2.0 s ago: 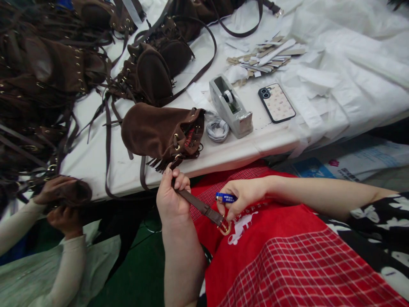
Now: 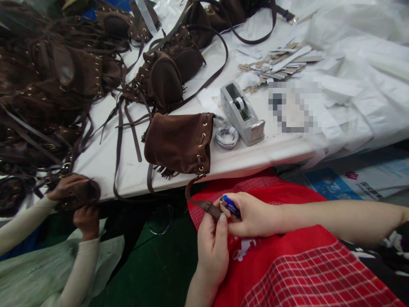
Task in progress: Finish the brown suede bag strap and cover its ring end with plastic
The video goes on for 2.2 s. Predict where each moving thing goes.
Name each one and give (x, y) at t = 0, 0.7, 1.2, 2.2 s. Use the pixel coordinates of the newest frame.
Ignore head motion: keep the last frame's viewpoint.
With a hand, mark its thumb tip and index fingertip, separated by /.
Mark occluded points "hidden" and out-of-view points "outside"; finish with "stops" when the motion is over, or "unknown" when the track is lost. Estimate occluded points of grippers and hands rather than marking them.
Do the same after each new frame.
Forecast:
blue lighter: (231, 206) (216, 204) (216, 198) (215, 196)
left hand: (223, 218)/(228, 209) (207, 215)/(191, 209) (199, 212)/(184, 205) (208, 211)/(203, 202)
right hand: (227, 229)/(231, 218) (211, 200)/(227, 211) (211, 193)/(228, 204) (211, 188)/(222, 201)

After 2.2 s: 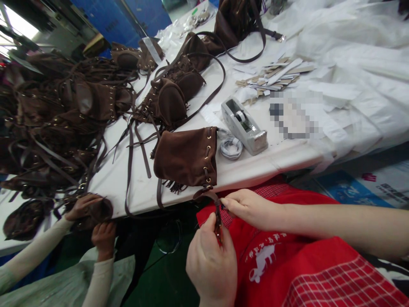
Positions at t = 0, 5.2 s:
brown suede fringed bag with strap: (187, 157) (182, 143)
blue lighter: (226, 208) (257, 124)
right hand: (221, 200)/(233, 213) (336, 91)/(335, 84)

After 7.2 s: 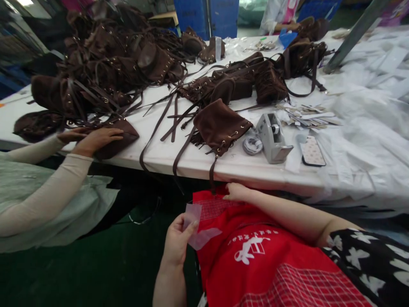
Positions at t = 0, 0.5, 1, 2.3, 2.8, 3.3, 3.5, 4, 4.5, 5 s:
clear plastic sleeve: (198, 229) (194, 241) (198, 236) (207, 230) (209, 236) (211, 234) (211, 234) (211, 234) (210, 229) (219, 219)
left hand: (197, 222)/(194, 219) (190, 230)/(188, 231) (200, 237)/(200, 237) (205, 219)/(206, 220) (218, 220)/(216, 222) (221, 215)/(220, 216) (220, 218)/(220, 221) (220, 215)/(221, 216) (218, 204)/(220, 205) (220, 197)/(223, 202)
right hand: (222, 200)/(223, 193) (204, 197)/(205, 205) (211, 195)/(210, 201) (224, 201)/(216, 185) (218, 205)/(215, 185) (220, 184)/(211, 188) (217, 183)/(212, 189) (215, 191)/(215, 195) (217, 194)/(224, 192) (218, 171)/(218, 181)

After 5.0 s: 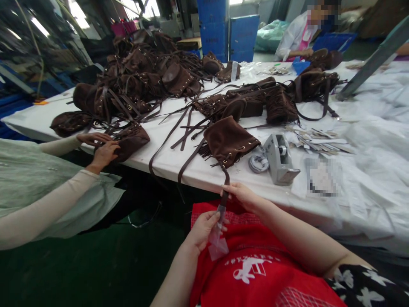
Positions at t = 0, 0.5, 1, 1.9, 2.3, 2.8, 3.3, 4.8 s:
brown suede fringed bag with strap: (229, 142) (230, 142) (230, 143) (234, 140) (233, 139) (233, 142) (236, 147) (240, 147)
clear plastic sleeve: (218, 236) (223, 222) (226, 214) (240, 203) (234, 190) (243, 192) (260, 198) (262, 180)
left hand: (222, 212)/(224, 218) (226, 206)/(226, 208) (222, 181)/(228, 185) (219, 180)/(220, 182) (225, 184)/(228, 187) (237, 193)/(231, 185) (259, 206)/(254, 187) (256, 185)/(261, 181)
right hand: (222, 186)/(221, 196) (220, 186)/(221, 196) (233, 170)/(232, 175) (234, 197)/(234, 197) (241, 198)/(242, 208) (264, 182)/(256, 196) (259, 190)/(267, 202) (260, 189)/(263, 195)

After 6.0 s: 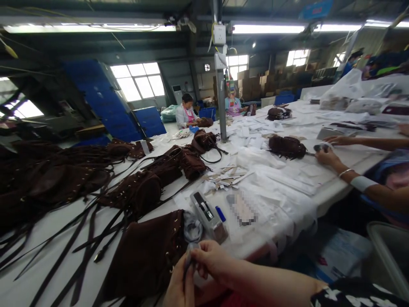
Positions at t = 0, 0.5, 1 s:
right hand: (191, 250)/(193, 260) (218, 197)/(218, 198) (227, 185)/(228, 186)

